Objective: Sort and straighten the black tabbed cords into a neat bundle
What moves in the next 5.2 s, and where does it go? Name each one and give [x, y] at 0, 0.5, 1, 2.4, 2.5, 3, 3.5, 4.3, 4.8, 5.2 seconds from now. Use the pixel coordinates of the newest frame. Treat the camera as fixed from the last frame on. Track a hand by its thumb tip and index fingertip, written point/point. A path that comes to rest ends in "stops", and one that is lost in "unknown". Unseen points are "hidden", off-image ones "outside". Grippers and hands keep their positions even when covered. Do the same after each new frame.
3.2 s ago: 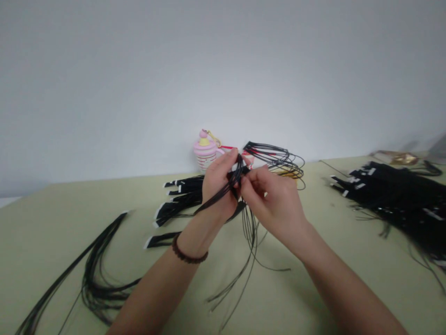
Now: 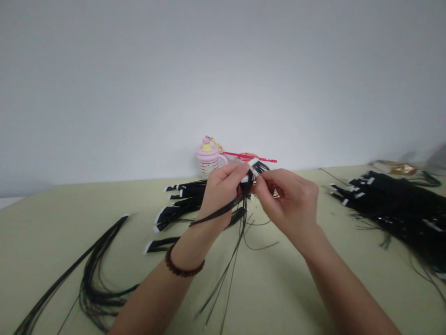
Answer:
black cord bundle with white tabs: [247, 182] [239, 178] [234, 171] [223, 167] [222, 167] [237, 176] [240, 178] [242, 180] stops
left hand: [251, 164]/[251, 176] [243, 158]/[246, 166] [229, 157]/[230, 165] [218, 153]/[216, 156] [218, 154]/[217, 155] [238, 157]/[239, 163] [243, 156]/[247, 165] [246, 159]/[252, 170] stops
right hand: [262, 180]/[259, 186] [259, 178]/[254, 178] [290, 159]/[291, 162] outside/[393, 148] outside [262, 176]/[260, 178] [262, 175]/[261, 180] [266, 176]/[265, 182] [263, 176]/[262, 183] [262, 176]/[263, 186]

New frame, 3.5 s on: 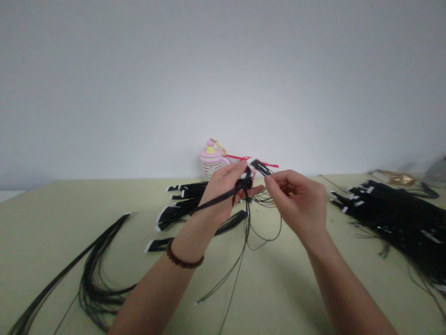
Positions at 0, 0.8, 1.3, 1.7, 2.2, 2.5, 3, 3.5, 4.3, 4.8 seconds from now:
black cord bundle with white tabs: [246, 182] [249, 184] [248, 184] [249, 185] [250, 186] [250, 186] [250, 186] [251, 188] [251, 190] [237, 177]
left hand: [251, 161]/[253, 169] [254, 164]/[258, 174] [253, 161]/[258, 171] [255, 164]/[259, 173] [256, 163]/[257, 177] [256, 164]/[258, 176] [257, 165]/[258, 178] [258, 166]/[258, 180] [260, 167]/[261, 181] [241, 156]/[240, 164]
right hand: [269, 180]/[266, 185] [272, 181]/[270, 187] [269, 181]/[268, 188] [268, 181]/[268, 191] [268, 181]/[265, 189] [268, 180]/[268, 192] [270, 178]/[270, 190] [272, 178]/[273, 192] [270, 179]/[272, 191] [267, 183]/[267, 189]

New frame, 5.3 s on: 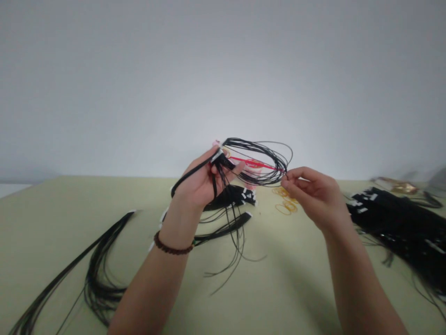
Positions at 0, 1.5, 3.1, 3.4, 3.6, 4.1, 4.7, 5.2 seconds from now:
black cord bundle with white tabs: [224, 163] [255, 182] [247, 178] [246, 178] [248, 179] [251, 183] stops
left hand: [219, 147]/[218, 150] [255, 158]/[261, 172] [239, 161]/[245, 166] [242, 163]/[246, 166] [244, 163]/[247, 167] [254, 165]/[255, 173] stops
right hand: [283, 183]/[285, 182] [256, 194]/[255, 200] [409, 196]/[375, 206] unknown

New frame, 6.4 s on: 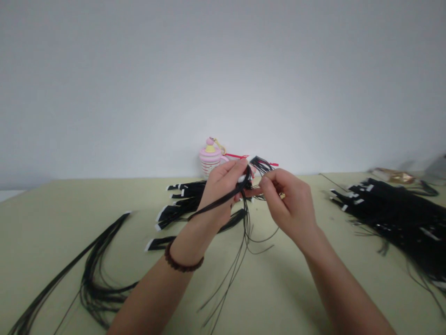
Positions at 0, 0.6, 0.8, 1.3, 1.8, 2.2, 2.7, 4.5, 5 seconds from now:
black cord bundle with white tabs: [246, 184] [251, 188] [250, 188] [251, 188] [220, 165] [227, 167] [237, 174] [237, 173] [243, 178]
left hand: [249, 159]/[252, 173] [254, 163]/[256, 179] [253, 164]/[256, 179] [258, 166]/[260, 181] [213, 149]/[215, 155] [218, 149]/[218, 161] [232, 146]/[232, 164] [236, 160]/[238, 165] [246, 158]/[245, 168]
right hand: [264, 181]/[263, 190] [266, 180]/[265, 188] [266, 181]/[264, 190] [262, 182]/[260, 190] [276, 179]/[275, 179] [286, 169]/[288, 167] [249, 192]/[246, 196] unknown

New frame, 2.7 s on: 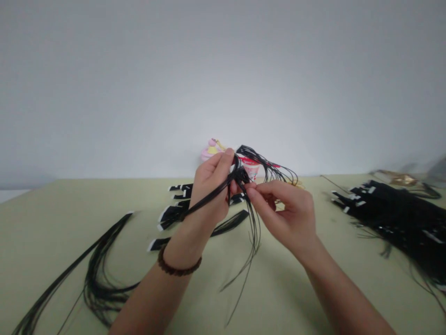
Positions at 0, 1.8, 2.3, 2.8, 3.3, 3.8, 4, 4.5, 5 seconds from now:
black cord bundle with white tabs: [240, 175] [240, 174] [246, 179] [250, 184] [253, 184] [256, 187] [256, 188] [232, 169] [240, 176]
left hand: [237, 148]/[236, 165] [239, 161]/[241, 166] [249, 159]/[248, 169] [254, 161]/[257, 173] [258, 163]/[262, 175] [262, 166]/[264, 178] [262, 167]/[266, 179] [227, 151]/[230, 159] [236, 156]/[236, 167]

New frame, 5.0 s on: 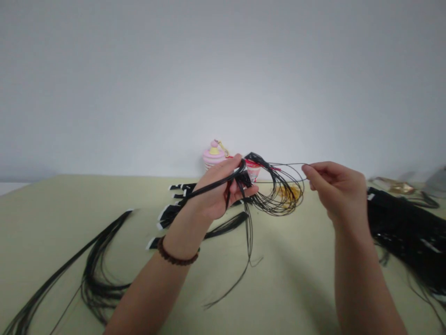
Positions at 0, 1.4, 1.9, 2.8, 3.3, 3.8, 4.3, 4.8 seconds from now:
black cord bundle with white tabs: [243, 178] [251, 177] [236, 167] [249, 183] [252, 186] [251, 186] [253, 187] [258, 190]
left hand: [241, 158]/[240, 169] [249, 152]/[253, 168] [231, 148]/[238, 152] [252, 157]/[256, 168] [252, 161]/[254, 172] [254, 161]/[254, 173] [254, 161]/[257, 175] [262, 165]/[265, 179]
right hand: [302, 168]/[303, 171] [259, 196]/[252, 204] unknown

